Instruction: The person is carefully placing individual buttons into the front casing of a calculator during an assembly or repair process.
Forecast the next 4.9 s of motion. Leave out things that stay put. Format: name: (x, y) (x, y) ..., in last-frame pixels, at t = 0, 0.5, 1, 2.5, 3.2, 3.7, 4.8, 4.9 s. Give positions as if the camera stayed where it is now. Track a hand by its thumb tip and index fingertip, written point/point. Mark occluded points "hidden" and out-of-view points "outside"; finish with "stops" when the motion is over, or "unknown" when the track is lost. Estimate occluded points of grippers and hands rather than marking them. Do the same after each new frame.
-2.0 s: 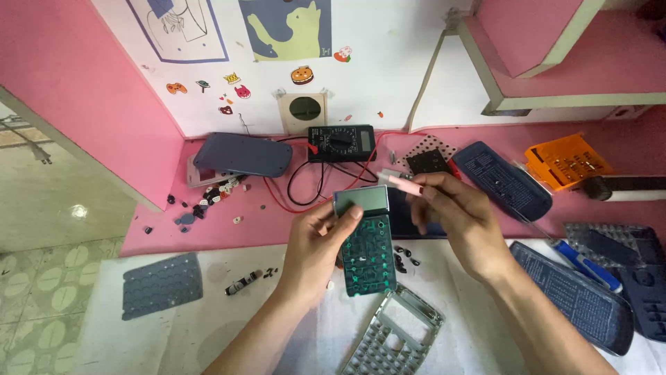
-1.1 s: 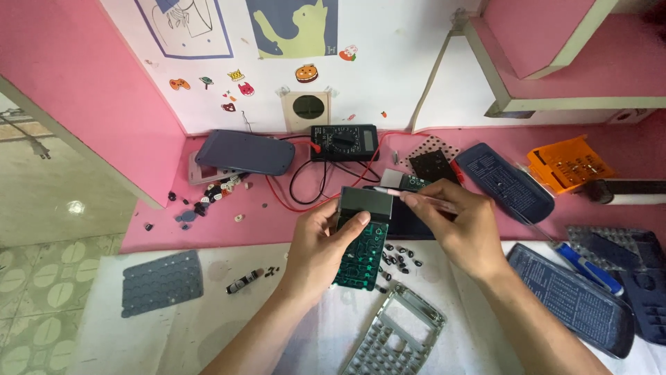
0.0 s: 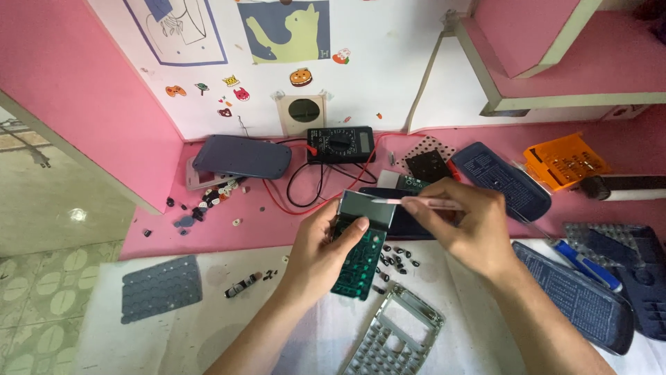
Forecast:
green circuit board with LCD screen: (361, 246) (374, 266) (382, 272) (388, 289) (383, 282) (382, 278) (374, 268) (372, 265)
small pink brush: (418, 203) (425, 237) (424, 231) (413, 232) (416, 230) (414, 229) (416, 224) (420, 222)
left hand: (366, 226)/(367, 206) (385, 252)/(376, 217) (391, 255)/(390, 240) (403, 267)/(406, 258) (396, 261)/(395, 258) (394, 257)/(396, 251) (384, 244)/(386, 239) (383, 243)/(386, 236)
right hand: (409, 204)/(413, 204) (421, 204)/(442, 234) (423, 195)/(458, 236) (419, 199)/(439, 240) (421, 199)/(441, 240) (423, 194)/(449, 235) (425, 193)/(449, 229) (428, 192)/(449, 231)

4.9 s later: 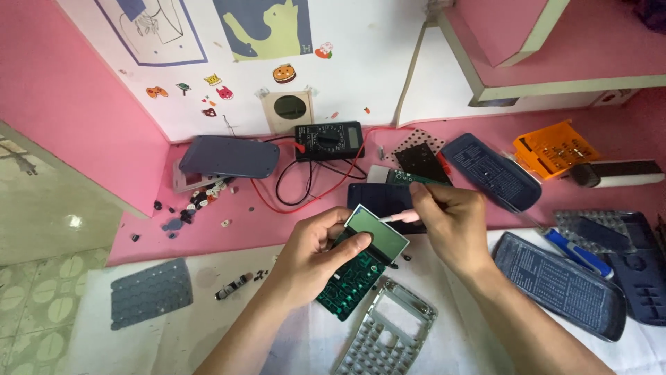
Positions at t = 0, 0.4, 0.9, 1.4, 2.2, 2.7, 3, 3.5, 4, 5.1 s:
green circuit board with LCD screen: (360, 261) (358, 259) (353, 254) (351, 252) (355, 255) (360, 251) (359, 252) (355, 250) (341, 241) (348, 244)
small pink brush: (408, 216) (402, 218) (405, 214) (406, 213) (398, 215) (400, 218) (397, 223) (404, 215) (372, 243) (401, 210)
left hand: (369, 239)/(374, 232) (364, 232)/(363, 237) (358, 230)/(362, 215) (351, 227)/(353, 215) (354, 219)/(351, 217) (356, 219)/(362, 211) (355, 220)/(361, 208) (351, 217)/(353, 213) (327, 203)/(319, 213) (338, 206)/(339, 214)
right hand: (415, 185)/(437, 224) (410, 187)/(436, 222) (417, 189)/(411, 220) (412, 187)/(404, 218) (407, 184)/(418, 226) (409, 188)/(423, 226) (403, 189)/(409, 225) (418, 185)/(421, 219) (377, 210)/(401, 247) (412, 182)/(426, 221)

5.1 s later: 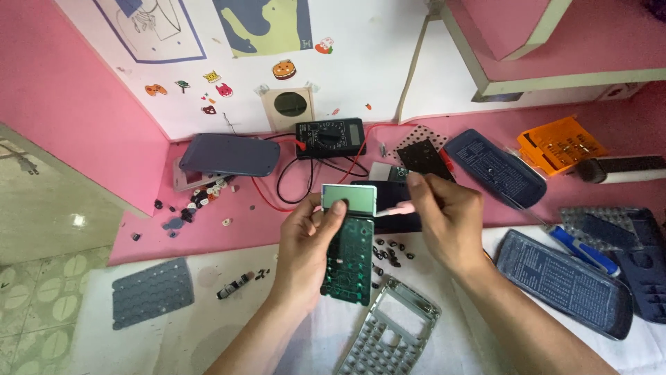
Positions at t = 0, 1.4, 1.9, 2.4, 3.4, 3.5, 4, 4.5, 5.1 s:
green circuit board with LCD screen: (349, 244) (357, 258) (357, 262) (368, 294) (368, 296) (369, 296) (365, 294) (364, 287) (360, 282)
small pink brush: (403, 208) (410, 202) (412, 203) (400, 236) (406, 218) (399, 234) (401, 235) (406, 230) (402, 229)
left hand: (339, 205)/(339, 213) (356, 219)/(351, 225) (360, 225)/(358, 227) (391, 261)/(389, 262) (390, 260)/(377, 269) (391, 261)/(376, 268) (385, 256)/(372, 267) (383, 248)/(367, 260) (375, 241)/(364, 253)
right hand: (414, 180)/(428, 219) (423, 171)/(437, 213) (421, 172)/(420, 207) (396, 201)/(431, 230) (419, 190)/(430, 227) (410, 199)/(433, 232) (407, 200)/(426, 234) (408, 196)/(402, 231) (401, 195)/(406, 234)

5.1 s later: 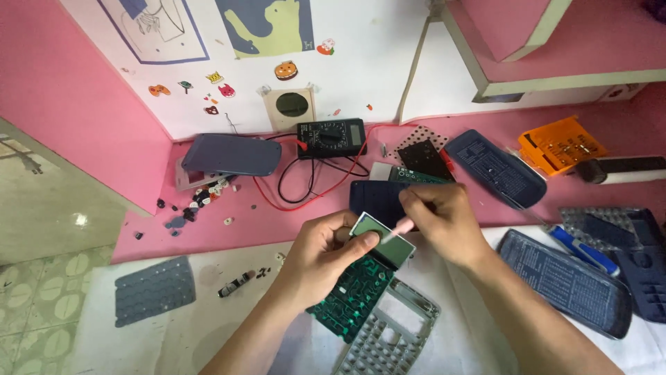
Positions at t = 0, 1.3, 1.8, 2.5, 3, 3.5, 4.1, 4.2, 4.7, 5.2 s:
green circuit board with LCD screen: (361, 277) (349, 268) (357, 250) (368, 261) (350, 261) (349, 257) (347, 255) (349, 255) (353, 254) (340, 199)
small pink brush: (403, 226) (407, 214) (403, 213) (399, 209) (417, 206) (394, 210) (385, 205) (386, 206) (390, 195) (429, 198)
left hand: (377, 238)/(366, 250) (360, 229)/(354, 240) (348, 210)/(322, 231) (364, 239)/(362, 218) (346, 212)/(317, 224) (347, 208)/(334, 223) (344, 206)/(346, 208) (347, 208)/(335, 221) (347, 208)/(346, 213) (330, 200)/(322, 193)
right hand: (402, 192)/(407, 231) (417, 198)/(412, 215) (375, 216)/(386, 223) (369, 229)/(376, 237) (437, 185)/(421, 223) (406, 197)/(410, 227) (390, 193)/(405, 223) (394, 195)/(394, 221) (397, 186)/(387, 202) (402, 198)/(401, 213)

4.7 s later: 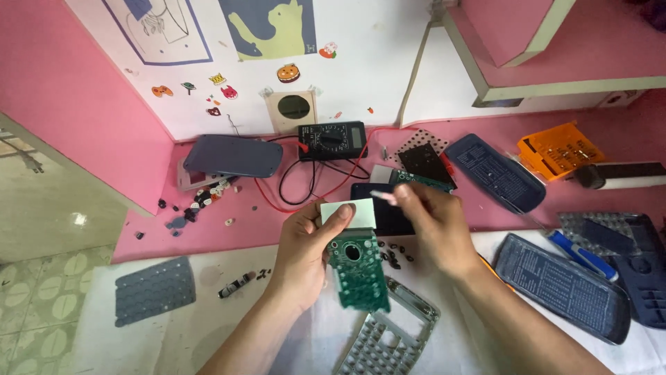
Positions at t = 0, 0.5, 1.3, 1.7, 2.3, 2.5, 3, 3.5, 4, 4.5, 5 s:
green circuit board with LCD screen: (355, 256) (342, 202) (352, 227) (346, 227) (339, 223) (338, 221) (337, 220) (320, 201) (310, 197) (314, 200) (365, 248)
small pink brush: (391, 198) (430, 201) (386, 215) (389, 215) (385, 237) (385, 235) (384, 245) (388, 203) (359, 217) (371, 221) (407, 181)
left hand: (349, 210)/(347, 215) (332, 202)/(324, 195) (341, 202)/(332, 183) (337, 199)/(328, 182) (331, 200)/(323, 186) (327, 199)/(319, 186) (327, 200)/(320, 187) (296, 190)/(291, 184) (287, 193)/(278, 188) (295, 196)/(285, 191) (367, 213)/(364, 209)
right hand: (399, 189)/(389, 205) (404, 201)/(402, 216) (391, 221)/(381, 212) (391, 217)/(381, 214) (389, 237)/(380, 239) (390, 233)/(379, 233) (389, 239)/(381, 242) (400, 211)/(390, 204) (370, 225)/(367, 240) (376, 219)/(374, 236) (410, 192)/(396, 200)

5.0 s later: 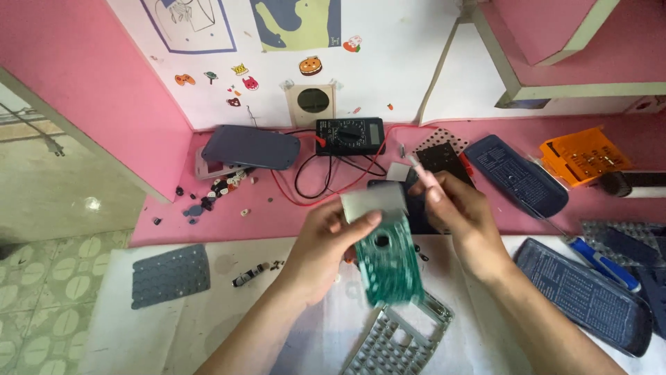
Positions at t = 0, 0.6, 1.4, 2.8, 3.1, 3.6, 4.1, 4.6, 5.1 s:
green circuit board with LCD screen: (383, 245) (320, 357) (321, 350) stops
small pink brush: (428, 179) (435, 179) (431, 188) (435, 181) (430, 187) (391, 211) (391, 207) (391, 202) (394, 202)
small dark calculator button: hidden hidden hidden (249, 280) (345, 222) (368, 215) stops
left hand: (388, 210)/(383, 205) (348, 335)/(342, 308) (363, 338)/(342, 280) (253, 287)/(255, 273) (345, 231)/(347, 217) (372, 225)/(368, 209) (366, 222)/(346, 168) (364, 221)/(344, 164) (363, 221)/(340, 164)
right hand: (431, 190)/(415, 198) (443, 186)/(426, 204) (444, 192)/(425, 208) (446, 188)/(429, 199) (429, 199)/(430, 188) (398, 215)/(386, 206) (403, 208)/(391, 201) (401, 209)/(391, 202) (403, 202)/(391, 195)

